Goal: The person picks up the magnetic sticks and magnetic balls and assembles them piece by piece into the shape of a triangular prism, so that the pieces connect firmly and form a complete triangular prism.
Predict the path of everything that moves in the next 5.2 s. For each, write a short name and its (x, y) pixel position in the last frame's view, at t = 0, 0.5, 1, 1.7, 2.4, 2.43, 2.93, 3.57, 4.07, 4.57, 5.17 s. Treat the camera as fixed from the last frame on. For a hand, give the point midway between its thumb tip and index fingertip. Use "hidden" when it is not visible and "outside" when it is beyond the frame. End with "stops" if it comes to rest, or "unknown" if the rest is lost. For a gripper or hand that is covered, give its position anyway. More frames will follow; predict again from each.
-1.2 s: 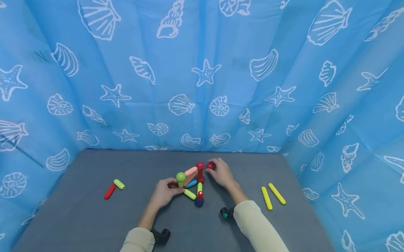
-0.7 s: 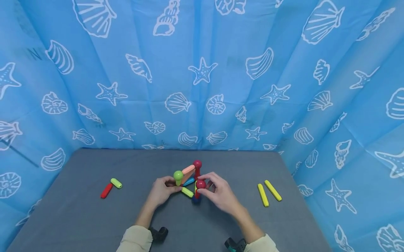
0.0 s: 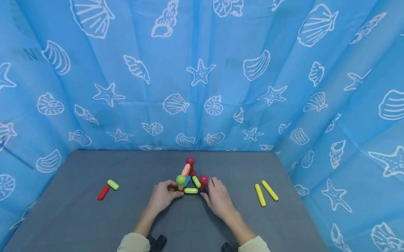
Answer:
long yellow magnetic stick: (260, 195) (248, 187) (236, 180) (193, 168) (192, 182) (193, 183) stops
red magnetic stick: (104, 192) (104, 192) (104, 192) (104, 192) (104, 192) (104, 192) (104, 192) (104, 192) (104, 191) (105, 176) (194, 175)
left hand: (186, 190) (187, 190) (187, 190) (187, 190) (187, 190) (187, 190) (187, 190) (170, 184) (106, 187) (113, 177) (198, 177)
right hand: (206, 189) (245, 188) (239, 177) (196, 169) (194, 181) (195, 180) (201, 186) stops

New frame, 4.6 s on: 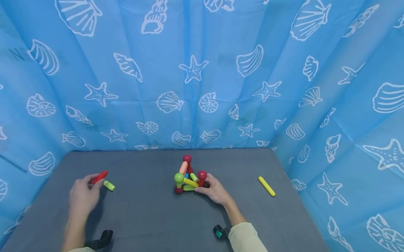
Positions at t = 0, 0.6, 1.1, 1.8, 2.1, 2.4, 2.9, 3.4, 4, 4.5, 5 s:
dark red magnetic ball: (202, 175) (202, 175) (202, 175) (200, 184) (192, 187) (182, 180) stops
long yellow magnetic stick: (191, 183) (191, 183) (191, 183) (189, 185) (185, 182) (185, 180) (185, 176) (185, 173) stops
long yellow magnetic stick: (266, 186) (266, 186) (266, 186) (266, 186) (266, 186) (266, 186) (264, 185) (232, 161) (191, 172) (189, 182) (191, 183)
red magnetic stick: (100, 177) (189, 173) (192, 176) (191, 178) (188, 176) (185, 169) stops
left hand: (107, 178) (194, 176) (196, 178) (187, 190) (191, 187) (183, 184) (185, 187) stops
right hand: (199, 186) (199, 185) (199, 186) (201, 181) (207, 184) (232, 179) (267, 183) (235, 160) (194, 173) (189, 181) (201, 183)

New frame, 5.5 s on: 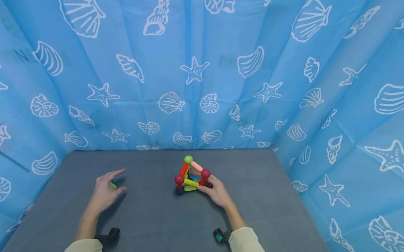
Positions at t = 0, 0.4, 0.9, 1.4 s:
short lime green magnetic stick: (113, 185) (113, 187) (147, 167) (191, 175)
left hand: (129, 179) (119, 186) (154, 167) (198, 176)

